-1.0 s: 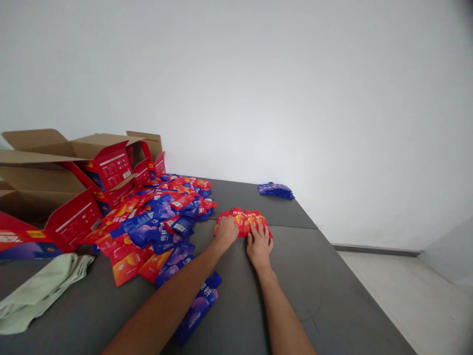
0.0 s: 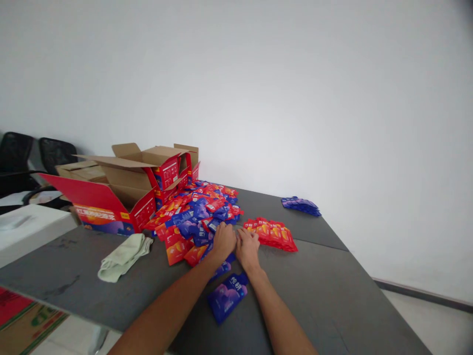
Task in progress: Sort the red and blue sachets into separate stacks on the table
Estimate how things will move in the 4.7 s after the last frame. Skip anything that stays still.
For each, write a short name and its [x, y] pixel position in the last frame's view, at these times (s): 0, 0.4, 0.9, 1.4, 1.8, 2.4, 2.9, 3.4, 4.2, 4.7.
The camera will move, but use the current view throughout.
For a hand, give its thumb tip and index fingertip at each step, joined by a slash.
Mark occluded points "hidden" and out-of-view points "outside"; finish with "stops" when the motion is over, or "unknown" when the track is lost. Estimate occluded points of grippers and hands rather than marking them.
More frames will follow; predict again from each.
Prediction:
red sachet: [196, 254] [196, 254] [197, 257] [211, 237] [228, 227] [243, 228] [269, 227] [268, 227] hidden hidden
left hand: [232, 231]/[233, 232] [208, 222]/[210, 223] [203, 222]/[203, 217] [209, 221]/[213, 217] [226, 241]/[233, 241] [243, 240]/[240, 236] [265, 234]/[266, 225] [272, 237]/[271, 232] [267, 246]/[266, 228] [266, 242]/[266, 228]
right hand: [240, 237]/[237, 230] [213, 231]/[208, 224] [207, 235]/[207, 224] [211, 233]/[208, 226] [233, 230]/[230, 235] [247, 244]/[248, 251] [278, 238]/[277, 232] [280, 236]/[275, 236] [274, 246]/[282, 229] [275, 243]/[279, 229]

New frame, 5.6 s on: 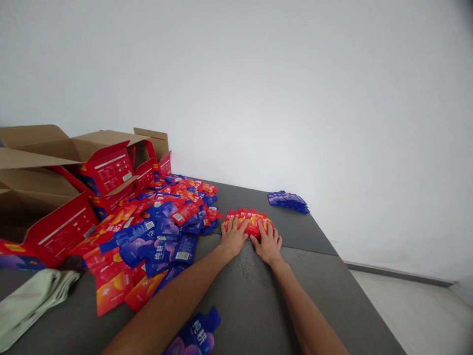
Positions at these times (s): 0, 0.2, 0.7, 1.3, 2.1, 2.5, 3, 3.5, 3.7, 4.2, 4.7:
stack of red sachets: [248, 222] [248, 218] [249, 208] [248, 197] [248, 192] stops
left hand: [246, 235]/[247, 221] [246, 230]/[248, 216] [247, 216]/[248, 204] [246, 201]/[247, 192] [247, 195]/[248, 187] [248, 194]/[248, 184] [246, 200]/[246, 187] [242, 216]/[242, 200] [241, 226]/[241, 209] [236, 255]/[236, 234] [223, 288]/[221, 285]
right hand: [253, 235]/[261, 222] [255, 231]/[261, 218] [256, 216]/[260, 206] [253, 201]/[257, 194] [253, 196]/[257, 188] [253, 196]/[258, 187] [256, 201]/[260, 190] [253, 217]/[258, 202] [249, 227]/[254, 211] [243, 256]/[247, 236] [238, 282]/[242, 255]

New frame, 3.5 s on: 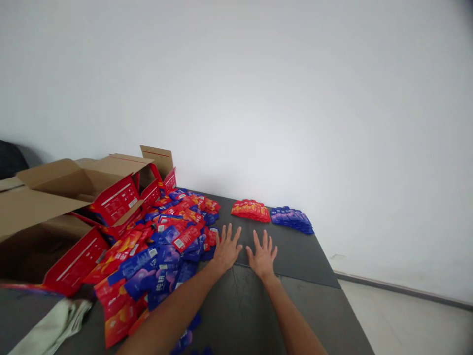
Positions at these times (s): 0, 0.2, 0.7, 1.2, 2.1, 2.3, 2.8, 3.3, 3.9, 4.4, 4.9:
blue sachet: outside outside outside outside [214, 331] [216, 326] [218, 344] [212, 353] outside [215, 344] [221, 314]
left hand: [239, 245]/[240, 228] [238, 257]/[239, 239] [231, 290]/[232, 267] [215, 330]/[214, 323] [217, 310]/[218, 311] [218, 300]/[219, 294] [219, 306]/[220, 295] [221, 313]/[214, 320] [220, 318]/[217, 321] [218, 312]/[218, 313] [221, 308]/[223, 298]
right hand: [251, 246]/[256, 231] [246, 258]/[251, 242] [238, 291]/[243, 270] [230, 324]/[235, 295] [230, 310]/[225, 312] [227, 309]/[226, 317] [218, 327]/[222, 330] [219, 333]/[220, 331] [224, 332]/[223, 332] [224, 327]/[227, 334] unknown

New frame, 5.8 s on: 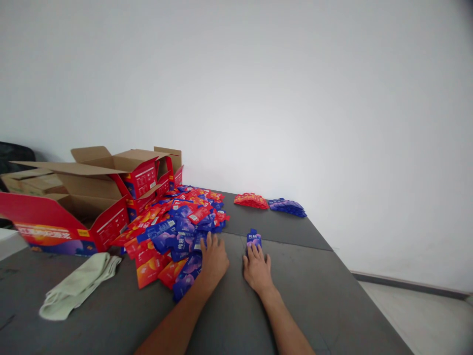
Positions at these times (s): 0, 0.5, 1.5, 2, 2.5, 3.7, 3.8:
blue sachet: [254, 242] [269, 244] stops
blue sachet: [200, 241] [210, 241] [232, 270] [240, 252] [253, 241] [259, 242] [259, 242]
left hand: [223, 253]/[223, 242] [219, 251]/[220, 247] [234, 245]/[231, 253] [237, 258]/[234, 248] [247, 248]/[252, 245] [240, 264]/[241, 259] [229, 268]/[231, 260]
right hand: [247, 258]/[248, 245] [251, 258]/[252, 246] [238, 260]/[244, 268] [245, 254]/[246, 250] [264, 257]/[262, 244] [256, 259]/[251, 248] [247, 262]/[242, 253]

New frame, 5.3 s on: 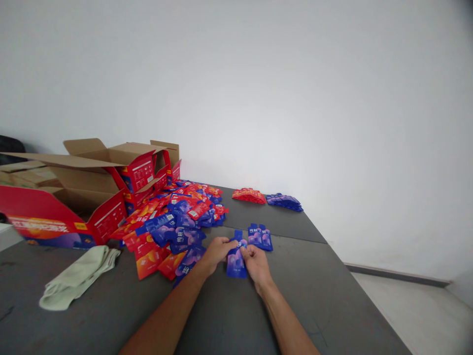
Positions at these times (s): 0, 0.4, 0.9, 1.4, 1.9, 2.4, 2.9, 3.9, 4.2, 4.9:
blue sachet: [237, 257] [235, 243] [238, 238] [248, 234] [250, 233] stops
blue sachet: [189, 261] [189, 261] [189, 261] [189, 261] [189, 261] [189, 261] [189, 261] [226, 254] [231, 252] [232, 252]
left hand: [238, 242]/[234, 248] [234, 239]/[231, 244] [237, 251]/[234, 244] [250, 243]/[249, 234] [253, 250]/[253, 234] [257, 247]/[259, 237] [239, 251]/[239, 242] [219, 254]/[224, 246] [223, 248]/[230, 238] [226, 239]/[221, 233]
right hand: [242, 246]/[246, 257] [236, 252]/[239, 256] [244, 250]/[248, 241] [263, 250]/[259, 239] [265, 250]/[260, 240] [271, 258]/[263, 240] [254, 250]/[246, 240] [239, 255]/[238, 243] [242, 252]/[239, 251] [242, 251]/[245, 256]

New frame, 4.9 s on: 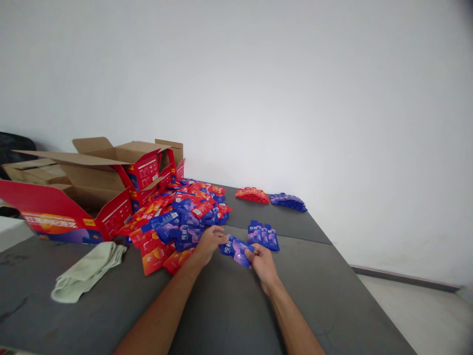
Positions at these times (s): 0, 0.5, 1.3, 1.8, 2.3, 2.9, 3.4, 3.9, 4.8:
blue sachet: [237, 250] [242, 239] [253, 233] stops
blue sachet: hidden hidden [215, 216] [215, 216] [215, 216] [214, 218] [222, 222] [238, 233] [235, 232]
left hand: [231, 238]/[225, 231] [244, 246]/[241, 246] [247, 234]/[247, 233] [251, 246]/[256, 236] [226, 234]/[224, 225] [216, 231]/[218, 227] [217, 236]/[216, 231] [239, 250]/[240, 245] [235, 239]/[238, 241]
right hand: [246, 250]/[249, 255] [248, 244]/[246, 246] [262, 247]/[261, 237] [262, 247]/[261, 237] [249, 248]/[246, 236] [246, 249]/[243, 239] [246, 245]/[244, 237] [246, 244]/[247, 245] [237, 253]/[232, 247]

